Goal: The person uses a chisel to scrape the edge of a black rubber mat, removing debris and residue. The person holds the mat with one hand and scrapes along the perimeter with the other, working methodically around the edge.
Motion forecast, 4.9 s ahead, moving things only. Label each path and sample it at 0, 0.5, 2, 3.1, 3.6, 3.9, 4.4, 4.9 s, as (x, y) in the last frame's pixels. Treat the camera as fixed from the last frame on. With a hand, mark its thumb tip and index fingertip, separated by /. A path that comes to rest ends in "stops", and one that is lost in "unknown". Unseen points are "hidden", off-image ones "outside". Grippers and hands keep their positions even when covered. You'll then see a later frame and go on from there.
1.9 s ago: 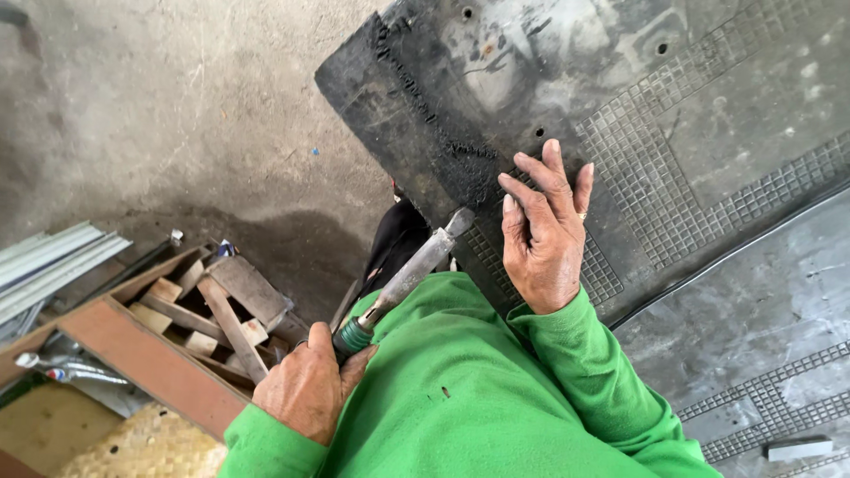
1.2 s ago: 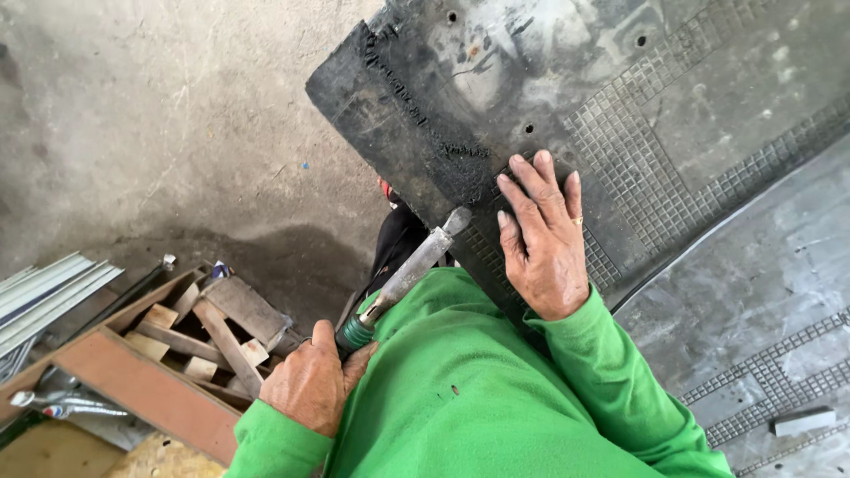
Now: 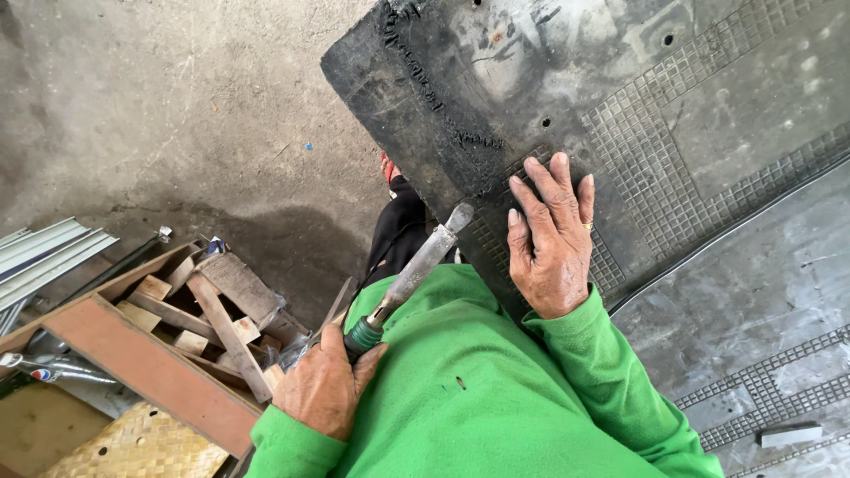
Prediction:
left hand: (381, 348)/(338, 334) (387, 346)/(344, 324) (383, 343)/(338, 344) (383, 355)/(346, 340) (383, 352)/(339, 354) (386, 351)/(340, 361) (379, 344)/(333, 352) (376, 345)/(338, 346)

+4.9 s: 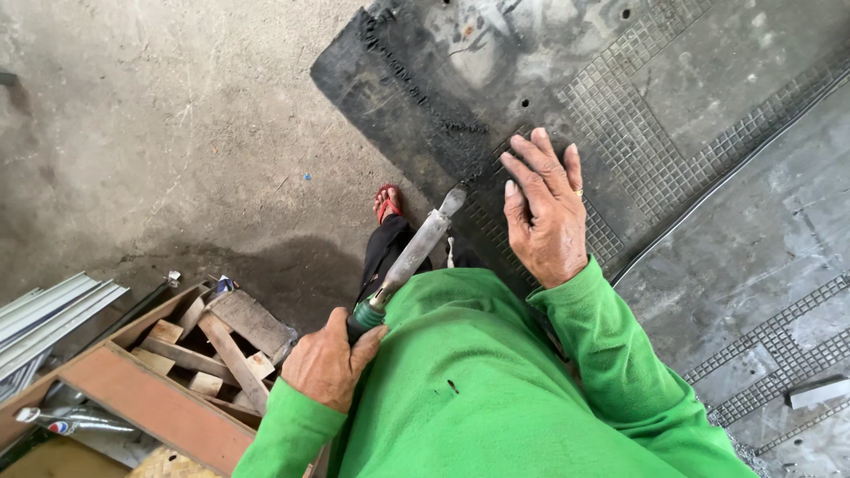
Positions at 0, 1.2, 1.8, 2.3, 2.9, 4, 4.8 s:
green-handled metal chisel-tip tool: (405, 262) (412, 272) (415, 272) (415, 270) (399, 269) (449, 318) (420, 286)
black rubber mat: (587, 97) (587, 97) (587, 97) (587, 97) (587, 97) (587, 97) (575, 125)
left hand: (383, 332)/(345, 338) (400, 341)/(357, 329) (404, 341)/(358, 354) (402, 339)/(356, 350) (357, 341)/(327, 326) (489, 115)/(489, 66) unknown
right hand: (514, 185)/(506, 158) (514, 187)/(506, 158) (514, 183)/(506, 157) (515, 182)/(507, 155) (459, 321)/(450, 308) (422, 381)/(454, 362) (388, 345)/(416, 331)

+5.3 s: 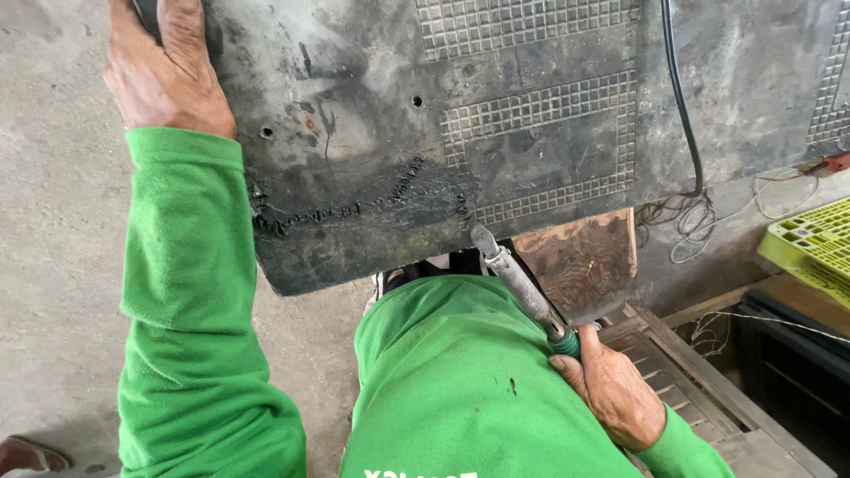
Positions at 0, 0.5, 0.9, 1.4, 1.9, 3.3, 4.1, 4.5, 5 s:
green-handled metal chisel-tip tool: (527, 292) (528, 292) (523, 291) (536, 310) (537, 306) (517, 243) (531, 218) stops
black rubber mat: (474, 88) (483, 86) (480, 83) (469, 65) (482, 76) (443, 102) (411, 125) (407, 128) (395, 121)
left hand: outside outside outside outside outside (227, 252)/(185, 235) (219, 265)/(198, 253) (220, 265)/(205, 250) (221, 260)/(205, 246)
right hand: (556, 358)/(573, 333) (556, 356)/(575, 338) (555, 359)/(566, 347) (558, 386)/(558, 364) (564, 378)/(567, 357) (575, 296)/(597, 286) (597, 266)/(616, 224) (594, 266)/(617, 221) (592, 262)/(611, 217)

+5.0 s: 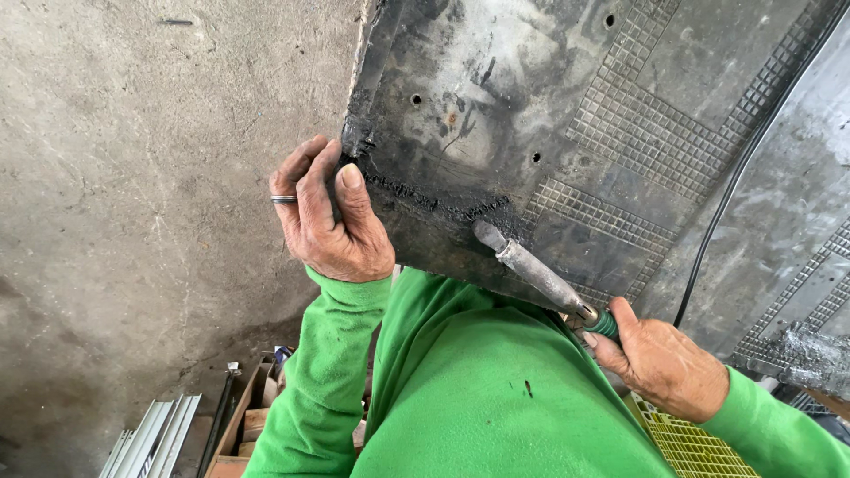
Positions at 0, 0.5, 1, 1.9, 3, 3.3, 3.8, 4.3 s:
green-handled metal chisel-tip tool: (551, 283) (552, 301) (547, 289) (569, 289) (555, 265) (553, 264) (557, 263) (560, 260)
black rubber mat: (592, 161) (591, 168) (586, 155) (601, 169) (564, 145) (562, 139) (562, 133) (561, 127)
left hand: (353, 167)/(335, 144) (353, 164)/(332, 144) (351, 155)/(330, 137) (312, 182)/(293, 165) (327, 163)/(318, 154) stops
right hand: (590, 345)/(611, 319) (592, 364)/(610, 361) (585, 348)/(609, 342) (614, 346)/(638, 333) (600, 322)/(628, 299) (603, 319)/(627, 295) (604, 315)/(632, 290) (612, 312)/(633, 284)

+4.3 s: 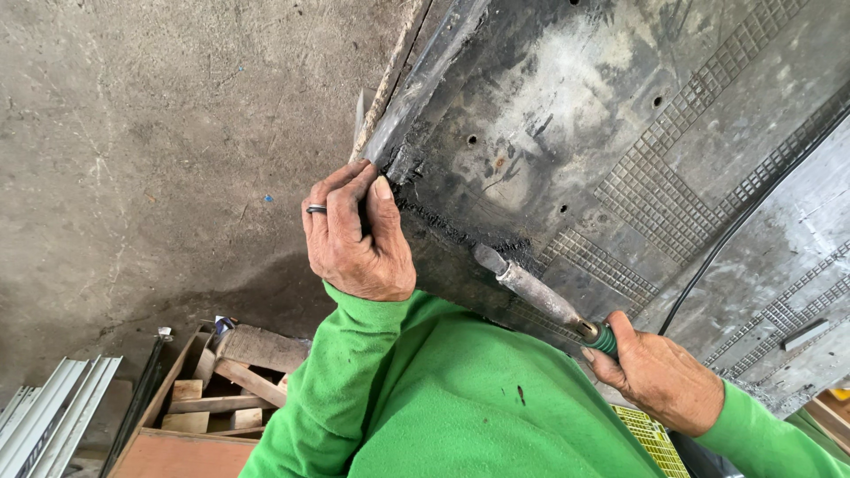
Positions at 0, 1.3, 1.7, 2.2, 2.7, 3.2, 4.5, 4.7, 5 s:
green-handled metal chisel-tip tool: (547, 301) (544, 297) (546, 310) (538, 305) (541, 304) (542, 302) (536, 315) (520, 294) (519, 288)
black rubber mat: (623, 210) (629, 224) (635, 239) (630, 232) (618, 211) (612, 206) (633, 237) (637, 240) (634, 234)
left hand: (382, 180)/(370, 170) (381, 186)/(368, 179) (376, 196)/(367, 190) (380, 186)/(370, 179) (375, 178)/(364, 169) (375, 172)/(363, 165) (377, 191)/(369, 192) stops
right hand: (588, 360)/(609, 336) (579, 356)/(602, 338) (584, 380)/(596, 363) (573, 368)/(593, 366) (581, 370)/(600, 346) (578, 371)/(603, 348) (569, 380)/(583, 366) (563, 367)/(575, 355) (560, 357)/(577, 349)

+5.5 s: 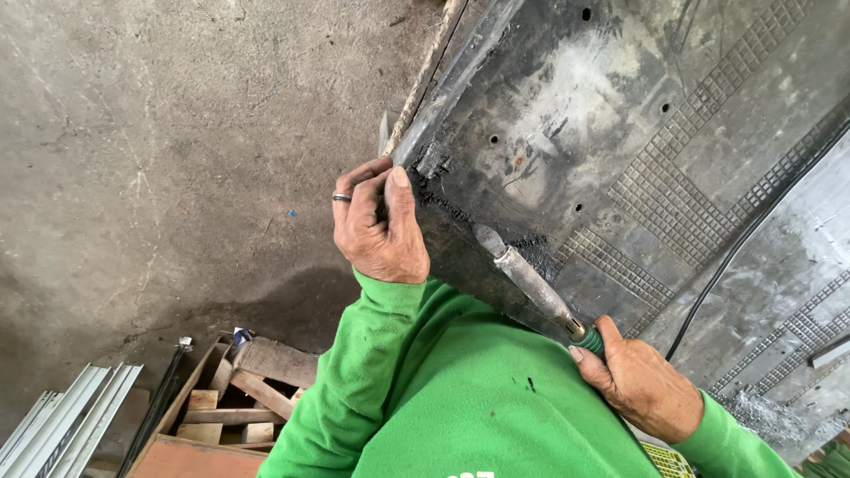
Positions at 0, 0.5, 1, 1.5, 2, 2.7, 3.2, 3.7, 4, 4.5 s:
green-handled metal chisel-tip tool: (538, 289) (579, 291) (558, 330) (563, 324) (574, 305) (584, 292) (587, 308) (575, 318) (579, 322) (556, 324)
black rubber mat: (635, 211) (646, 228) (639, 226) (639, 226) (634, 228) (644, 224) (644, 221) (645, 227) (645, 236) (620, 230)
left hand: (395, 171)/(397, 172) (389, 178)/(379, 163) (397, 220)/(362, 190) (399, 218)/(363, 188) (390, 221)/(348, 200) (395, 227)/(351, 209) (397, 215)/(359, 200) (400, 210)/(359, 195) (399, 209)/(376, 193) (408, 182)/(381, 157)
right hand: (570, 352)/(595, 336) (600, 369)/(602, 370) (593, 403)/(601, 401) (598, 390)/(617, 386) (616, 368)/(640, 362) (636, 349)/(655, 335) (630, 380)/(644, 371) (611, 391)/(624, 388) (612, 392)/(637, 384) (588, 396)/(620, 382)

